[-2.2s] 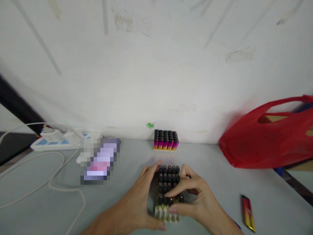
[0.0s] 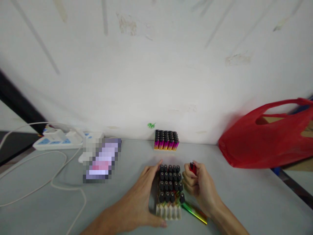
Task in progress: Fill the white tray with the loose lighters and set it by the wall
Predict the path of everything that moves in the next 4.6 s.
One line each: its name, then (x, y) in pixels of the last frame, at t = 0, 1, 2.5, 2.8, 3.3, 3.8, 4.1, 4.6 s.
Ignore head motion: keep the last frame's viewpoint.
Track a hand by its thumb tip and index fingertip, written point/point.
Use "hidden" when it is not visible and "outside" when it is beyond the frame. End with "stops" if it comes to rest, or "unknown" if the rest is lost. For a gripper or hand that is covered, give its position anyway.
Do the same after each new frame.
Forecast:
red and gold lighter: (193, 170) (192, 172) (179, 198) (180, 198) (177, 197) stops
right hand: (189, 160)/(195, 179) (188, 161)/(192, 180) (169, 213)/(174, 196) (171, 212)/(175, 199) (169, 208)/(174, 196) (169, 211)/(171, 194) (189, 176)/(191, 184) (189, 207)/(186, 208)

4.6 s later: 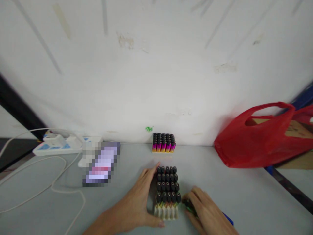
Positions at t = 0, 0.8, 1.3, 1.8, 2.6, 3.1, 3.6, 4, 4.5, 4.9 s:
green and gold lighter: (190, 208) (188, 172) (188, 174) (187, 175) (188, 174) (185, 171) (196, 196) (182, 208) stops
left hand: (163, 232)/(158, 164) (165, 229)/(158, 163) (161, 225)/(157, 162) (163, 224)/(159, 164) (163, 225)/(160, 165) (164, 225)/(161, 165) (165, 224)/(162, 165) (165, 226)/(161, 165) stops
right hand: (186, 208)/(183, 209) (186, 162)/(192, 183) (185, 162)/(189, 184) (184, 166)/(189, 185) (184, 165)/(189, 183) (186, 159)/(181, 173) (193, 185)/(188, 190) (188, 221)/(180, 207) stops

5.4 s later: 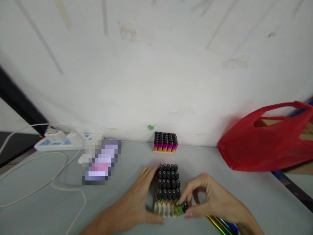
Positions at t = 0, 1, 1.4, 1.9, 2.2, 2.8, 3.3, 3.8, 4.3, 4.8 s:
blue and gold lighter: (228, 224) (197, 180) (191, 172) (190, 170) (191, 167) (196, 160) (203, 170) (202, 170) (200, 173) (198, 174)
green and gold lighter: (219, 225) (193, 185) (186, 172) (192, 171) (196, 199) stops

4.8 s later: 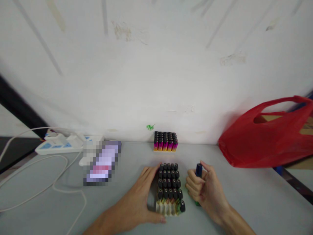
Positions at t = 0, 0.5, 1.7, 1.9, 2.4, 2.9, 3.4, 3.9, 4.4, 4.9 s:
blue and gold lighter: (199, 172) (196, 171) (175, 209) stops
green and gold lighter: (197, 202) (197, 202) (197, 202) (197, 202) (197, 202) (197, 191) (193, 173) (196, 173) (203, 169) (200, 172)
right hand: (197, 160)/(203, 183) (195, 160)/(193, 179) (172, 221)/(169, 208) (173, 221)/(170, 208) (173, 214)/(171, 201) (192, 176)/(204, 186) (192, 164)/(197, 171) (199, 169)/(191, 169) (201, 159)/(205, 179) (197, 164)/(202, 182)

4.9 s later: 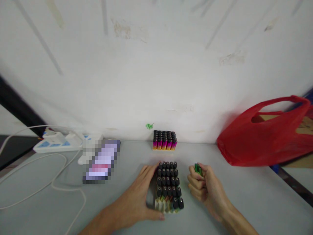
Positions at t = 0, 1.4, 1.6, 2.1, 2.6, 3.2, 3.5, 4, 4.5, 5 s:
green and gold lighter: (199, 170) (198, 171) (199, 170) (198, 182) (192, 186) (195, 175) (184, 183) (170, 210) (166, 208) (167, 205)
right hand: (195, 162)/(200, 180) (195, 163)/(199, 181) (196, 161)/(198, 179) (193, 164)/(189, 171) (185, 165)/(178, 163) (199, 159)/(188, 156) (190, 184)/(186, 173) (170, 225)/(164, 204) (170, 212)/(158, 193) (168, 208)/(160, 193)

